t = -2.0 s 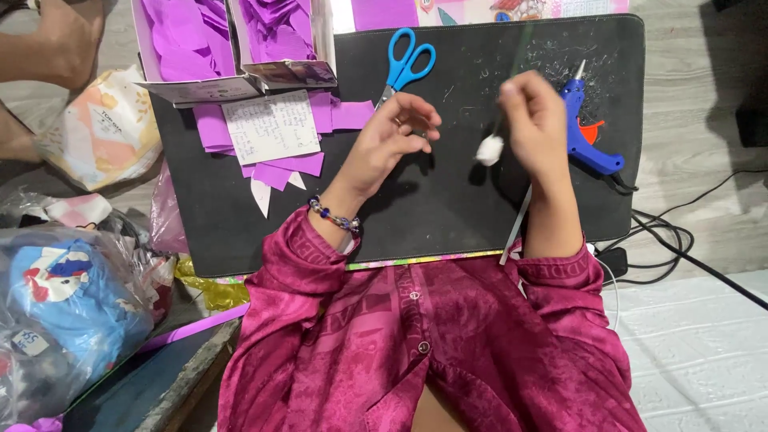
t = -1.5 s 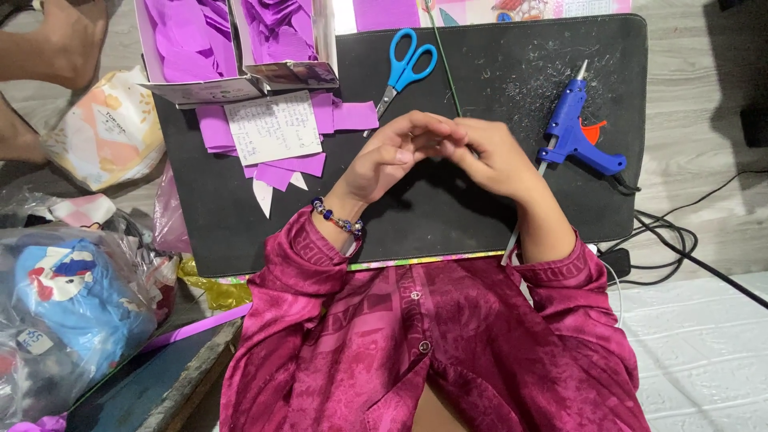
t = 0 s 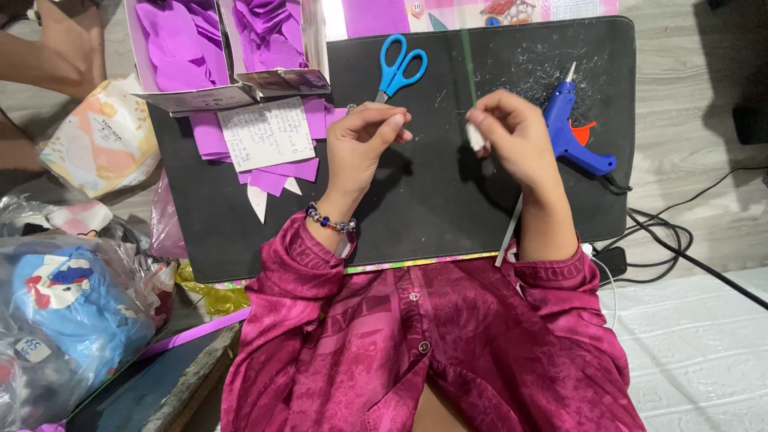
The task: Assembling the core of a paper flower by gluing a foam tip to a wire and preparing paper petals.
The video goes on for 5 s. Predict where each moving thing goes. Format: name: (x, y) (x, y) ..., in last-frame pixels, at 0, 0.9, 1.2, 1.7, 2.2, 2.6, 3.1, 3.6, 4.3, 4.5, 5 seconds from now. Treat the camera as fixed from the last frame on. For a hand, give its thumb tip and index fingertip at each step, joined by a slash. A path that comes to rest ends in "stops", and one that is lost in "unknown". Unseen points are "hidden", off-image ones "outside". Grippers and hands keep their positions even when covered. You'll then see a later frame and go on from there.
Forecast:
green wire stem with white foam tip: (475, 136) (434, 142) (435, 151) (435, 153) (388, 121) (323, 205) (359, 205) (455, 181) (442, 113) (431, 107) (431, 107)
left hand: (400, 116)/(403, 109) (395, 158)/(417, 163) (413, 174)/(429, 171) (422, 176)/(430, 178) (345, 145)/(368, 150) (254, 217)/(278, 220) (302, 225)/(324, 225) (384, 209)/(406, 190) (338, 218)/(358, 158) (342, 193)/(420, 159) (350, 181)/(431, 153)
right hand: (475, 114)/(472, 114) (475, 137)/(439, 118) (420, 162)/(422, 136) (422, 147)/(424, 147) (450, 121)/(440, 52) (421, 43)/(427, 33) (434, 31)/(415, 17) (445, 202)/(414, 173) (423, 146)/(408, 121) (467, 152)/(473, 95) (513, 161)/(516, 159)

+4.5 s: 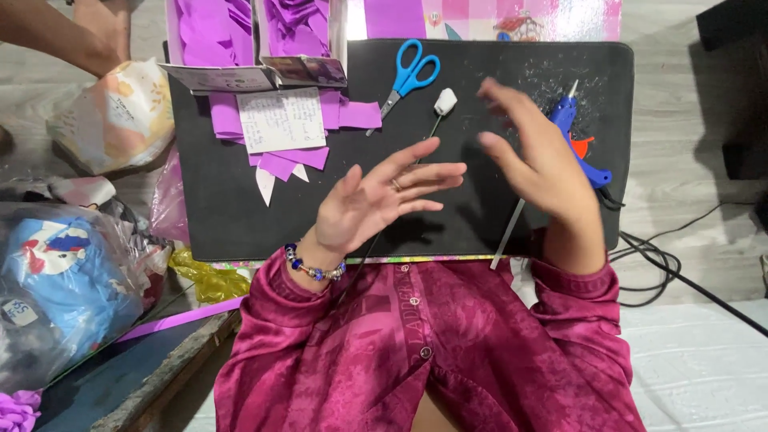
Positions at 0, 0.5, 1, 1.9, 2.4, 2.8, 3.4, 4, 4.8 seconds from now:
green wire stem with white foam tip: (445, 103) (445, 103) (445, 103) (486, 121) (478, 119) (454, 136) (461, 146) (457, 138) (447, 133)
left hand: (358, 169)/(433, 146) (364, 160)/(443, 143) (406, 146)/(403, 131) (449, 151)/(456, 158) (447, 152)/(457, 157) (439, 135)/(449, 155) (451, 157)/(461, 163) (445, 151)/(456, 166) (441, 145)/(452, 154)
right hand: (477, 147)/(487, 92) (520, 158)/(524, 156) unknown

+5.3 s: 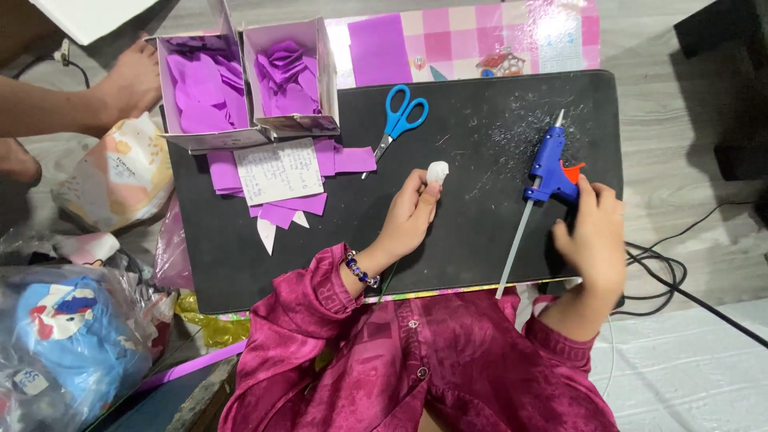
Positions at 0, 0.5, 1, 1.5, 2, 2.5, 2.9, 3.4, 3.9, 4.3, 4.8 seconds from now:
green wire stem with white foam tip: (437, 173) (436, 175) (447, 180) (455, 189) (455, 191) (455, 192) (454, 190) (456, 191) (443, 177) (453, 183) (465, 203)
blue hot glue gun: (553, 169) (625, 170) (548, 219) (519, 228) (519, 227) (520, 226) (520, 227) (524, 224) (511, 219) (564, 176) (554, 160)
left hand: (436, 186)/(439, 188) (435, 189)/(439, 192) (443, 193)/(445, 195) (448, 198)/(452, 202) (449, 201)/(452, 205) (448, 201)/(453, 205) (447, 200)/(452, 204) (450, 201)/(454, 204) (438, 186)/(445, 195) (446, 194)/(455, 203) (455, 210)/(463, 219)
right hand: (563, 223)/(582, 176) (613, 196)/(641, 166) (537, 200)/(538, 190) (505, 199)/(510, 200) (506, 197)/(512, 202) (506, 198)/(513, 207) (505, 200)/(513, 208) (510, 199)/(518, 208) (517, 192)/(510, 186) (549, 176)/(574, 158) (523, 212)/(532, 184)

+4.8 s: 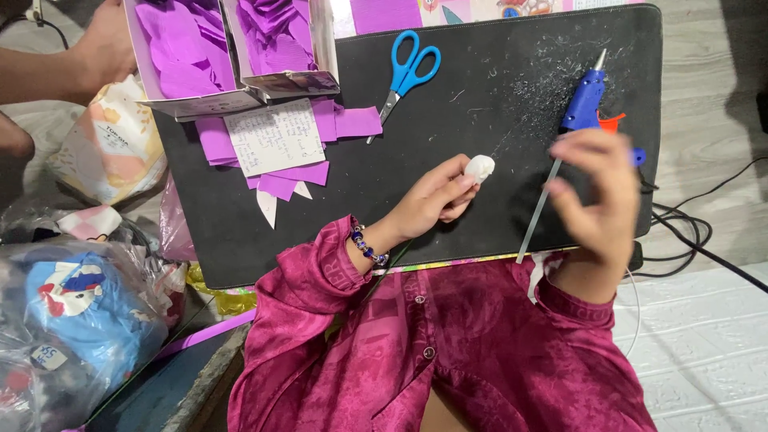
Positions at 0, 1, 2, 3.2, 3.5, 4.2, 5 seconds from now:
green wire stem with white foam tip: (479, 169) (475, 191) (472, 181) (465, 169) (466, 168) (470, 178) (468, 179)
left hand: (466, 178)/(476, 187) (469, 185)/(476, 193) (463, 185)/(479, 185) (463, 174)/(473, 183) (455, 160)/(478, 174) (455, 167)/(480, 176) (463, 174)/(471, 187)
right hand: (547, 179)/(559, 146) (480, 195)/(475, 181) (481, 182)/(480, 173) (468, 173)/(463, 156) (467, 175)/(463, 156) (482, 182)/(469, 166) (475, 184)/(471, 173)

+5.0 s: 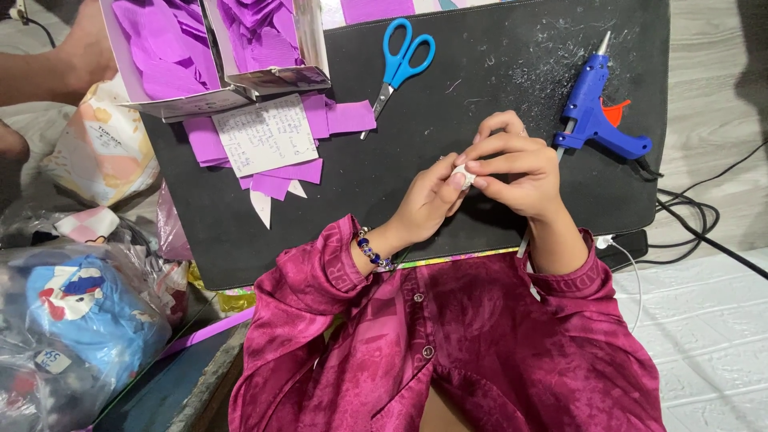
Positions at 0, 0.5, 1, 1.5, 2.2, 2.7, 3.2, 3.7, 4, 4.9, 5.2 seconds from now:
green wire stem with white foam tip: (462, 176) (467, 179) (470, 182) (462, 169) (459, 165) (459, 167) (456, 170) (451, 165) (453, 163) (463, 159) (459, 159)
left hand: (457, 171)/(466, 184) (463, 174)/(471, 184) (465, 177)/(470, 184) (450, 164)/(472, 173) (441, 159)/(469, 169) (445, 160)/(465, 182) (446, 168)/(470, 145) (439, 159)/(473, 160) (438, 151)/(473, 175) (448, 160)/(470, 188) (448, 165)/(468, 188)
right hand: (469, 181)/(465, 170) (473, 187)/(471, 178) (474, 189)/(470, 179) (451, 187)/(461, 156) (448, 175)/(453, 151) (447, 177)/(455, 147) (445, 179)/(450, 155) (442, 180)/(450, 151) (467, 205)/(464, 143) (454, 178)/(464, 142) (455, 171)/(460, 148)

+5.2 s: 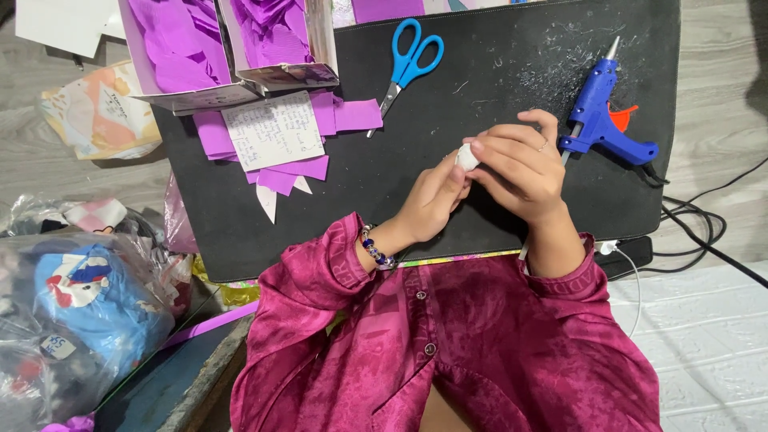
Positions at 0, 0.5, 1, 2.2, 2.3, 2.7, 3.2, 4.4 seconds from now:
green wire stem with white foam tip: (467, 157) (467, 161) (468, 161) (473, 163) (473, 160) (470, 158) (473, 153) (413, 111)
left hand: (455, 162)/(475, 186) (450, 167)/(470, 190) (461, 163)/(469, 188) (480, 177)/(457, 191) (478, 176)/(456, 189) (475, 175)/(456, 185) (468, 166)/(459, 185) (432, 162)/(435, 156)
right hand: (462, 169)/(467, 146) (462, 172)/(467, 144) (466, 171)/(471, 154) (501, 158)/(482, 144) (512, 150)/(499, 126) (534, 154)/(492, 155) (570, 162)/(513, 191) (598, 148)/(500, 153)

